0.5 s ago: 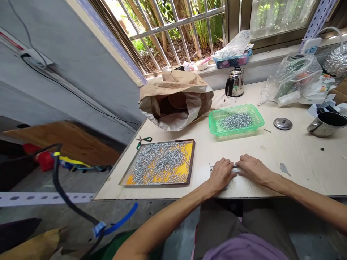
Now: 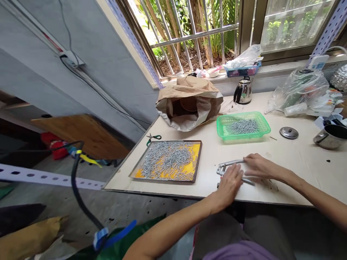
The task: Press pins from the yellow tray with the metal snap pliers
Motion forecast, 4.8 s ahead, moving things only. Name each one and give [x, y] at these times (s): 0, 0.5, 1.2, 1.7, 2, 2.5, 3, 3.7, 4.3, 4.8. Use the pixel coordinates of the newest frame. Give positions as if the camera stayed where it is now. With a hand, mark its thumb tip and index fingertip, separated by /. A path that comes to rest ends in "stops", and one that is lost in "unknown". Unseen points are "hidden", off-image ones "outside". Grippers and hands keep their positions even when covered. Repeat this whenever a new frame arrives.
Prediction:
metal snap pliers: [228, 167] [224, 181] [227, 175] [228, 174] [228, 174] [227, 178] [226, 182] [226, 182] [240, 179] [239, 174]
left hand: [243, 180]/[244, 172] [254, 197]/[252, 190] [193, 154]/[193, 157] [192, 156]/[194, 160] [203, 160]/[204, 162] [219, 183]/[220, 185] [220, 190]/[219, 193] [221, 189]/[219, 193] [240, 187]/[240, 170] [241, 180]/[238, 170]
right hand: [246, 173]/[242, 163] [224, 174]/[223, 177] [232, 125]/[228, 118] [243, 181]/[240, 183] [243, 179]/[242, 185] [247, 181]/[244, 189] [242, 186]/[240, 188] [243, 187]/[235, 165] [246, 186]/[241, 169] [245, 177]/[243, 170]

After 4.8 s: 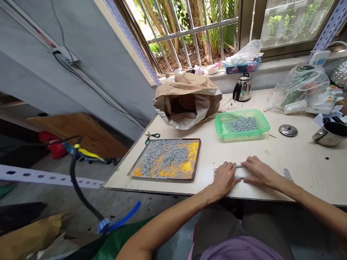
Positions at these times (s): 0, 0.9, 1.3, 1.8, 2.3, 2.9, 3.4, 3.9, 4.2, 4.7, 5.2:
metal snap pliers: [237, 173] [229, 177] [224, 180] [224, 179] [225, 180] [224, 180] [224, 180] [224, 179] [226, 179] [239, 175] [237, 171]
left hand: [240, 178]/[237, 169] [214, 188]/[217, 186] [191, 157]/[192, 161] [204, 169]/[205, 172] [217, 185]/[217, 189] [216, 188]/[216, 191] [218, 187]/[214, 193] [218, 186]/[214, 193] [225, 183]/[223, 178] [241, 184]/[241, 170] [244, 178]/[242, 173]

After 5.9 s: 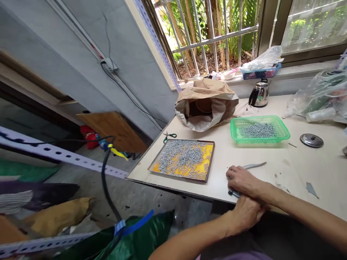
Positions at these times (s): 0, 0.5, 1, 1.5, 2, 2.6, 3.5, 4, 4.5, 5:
metal snap pliers: [237, 184] [241, 182] [241, 182] [239, 182] [240, 182] [239, 186] [250, 187] [254, 184] [243, 173] [240, 182]
left hand: [266, 202]/[269, 195] [205, 156]/[206, 159] [204, 157]/[207, 159] [225, 177]/[225, 178] [232, 187]/[231, 189] [233, 193]/[228, 198] [250, 195]/[250, 181] [258, 189]/[254, 180] [259, 187]/[260, 177] [271, 206]/[273, 198]
right hand: [230, 183]/[232, 186] [243, 129]/[240, 125] [252, 186]/[252, 190] [258, 186]/[255, 195] [260, 188]/[255, 196] [252, 191]/[250, 185] [256, 192]/[247, 171] [262, 185]/[260, 180] [261, 180]/[258, 169] [245, 172]/[243, 175]

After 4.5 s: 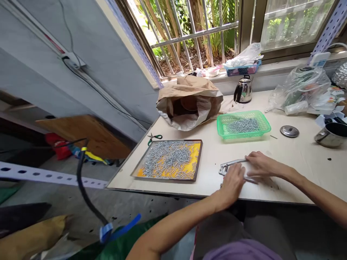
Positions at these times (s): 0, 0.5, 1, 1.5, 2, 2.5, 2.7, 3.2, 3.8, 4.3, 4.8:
metal snap pliers: [229, 168] [227, 177] [226, 178] [226, 178] [229, 176] [228, 177] [228, 177] [228, 180] [228, 180] [229, 181] [239, 178]
left hand: [245, 179]/[246, 170] [256, 195]/[257, 187] [192, 155]/[196, 158] [195, 155]/[197, 158] [208, 175]/[211, 180] [224, 182]/[221, 184] [225, 183]/[222, 186] [228, 189]/[222, 191] [227, 190]/[221, 192] [223, 189]/[221, 193] [240, 186]/[239, 167]
right hand: [247, 172]/[244, 162] [232, 167]/[230, 169] [218, 156]/[215, 159] [237, 170]/[237, 173] [242, 177]/[242, 182] [245, 179]/[241, 186] [245, 178]/[241, 186] [243, 181]/[242, 187] [241, 188]/[233, 163] [241, 184]/[232, 164] [246, 186]/[240, 165]

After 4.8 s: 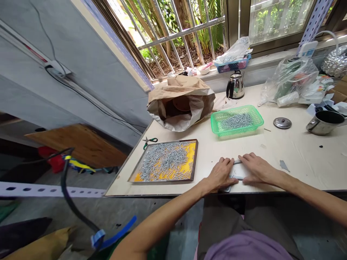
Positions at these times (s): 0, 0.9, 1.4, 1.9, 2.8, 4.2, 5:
metal snap pliers: [235, 173] [223, 168] [223, 174] [220, 172] [226, 170] [228, 176] [231, 176]
left hand: [237, 181]/[236, 163] [241, 180]/[243, 179] [241, 188]/[248, 187] [191, 156]/[194, 159] [209, 170]/[211, 173] [226, 185]/[222, 187] [228, 180]/[226, 174]
right hand: [243, 180]/[236, 160] [247, 158]/[246, 159] [219, 167]/[221, 171] [217, 168]/[218, 173] [238, 174]/[239, 176] [239, 182]/[235, 169] [242, 178]/[231, 161]

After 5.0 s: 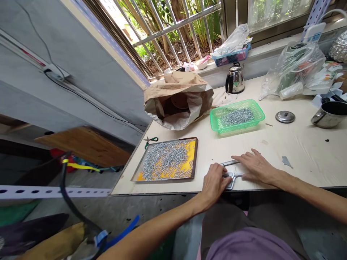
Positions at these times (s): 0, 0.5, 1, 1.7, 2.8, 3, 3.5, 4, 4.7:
metal snap pliers: [231, 174] [241, 169] [228, 166] [228, 180] [228, 172] [228, 175] [228, 175] [228, 175] [234, 172]
left hand: [229, 177]/[227, 171] [242, 176]/[241, 166] [245, 177]/[244, 165] [248, 209]/[249, 201] [204, 157]/[205, 159] [220, 175]/[218, 178] [223, 181]/[223, 184] [224, 182]/[221, 187] [235, 180]/[233, 164]
right hand: [243, 175]/[232, 158] [247, 172]/[246, 167] [248, 168]/[244, 159] [221, 178]/[225, 181] [241, 175]/[241, 178] [244, 175]/[243, 182] [247, 175]/[244, 183] [243, 180]/[235, 157] [243, 177]/[233, 158]

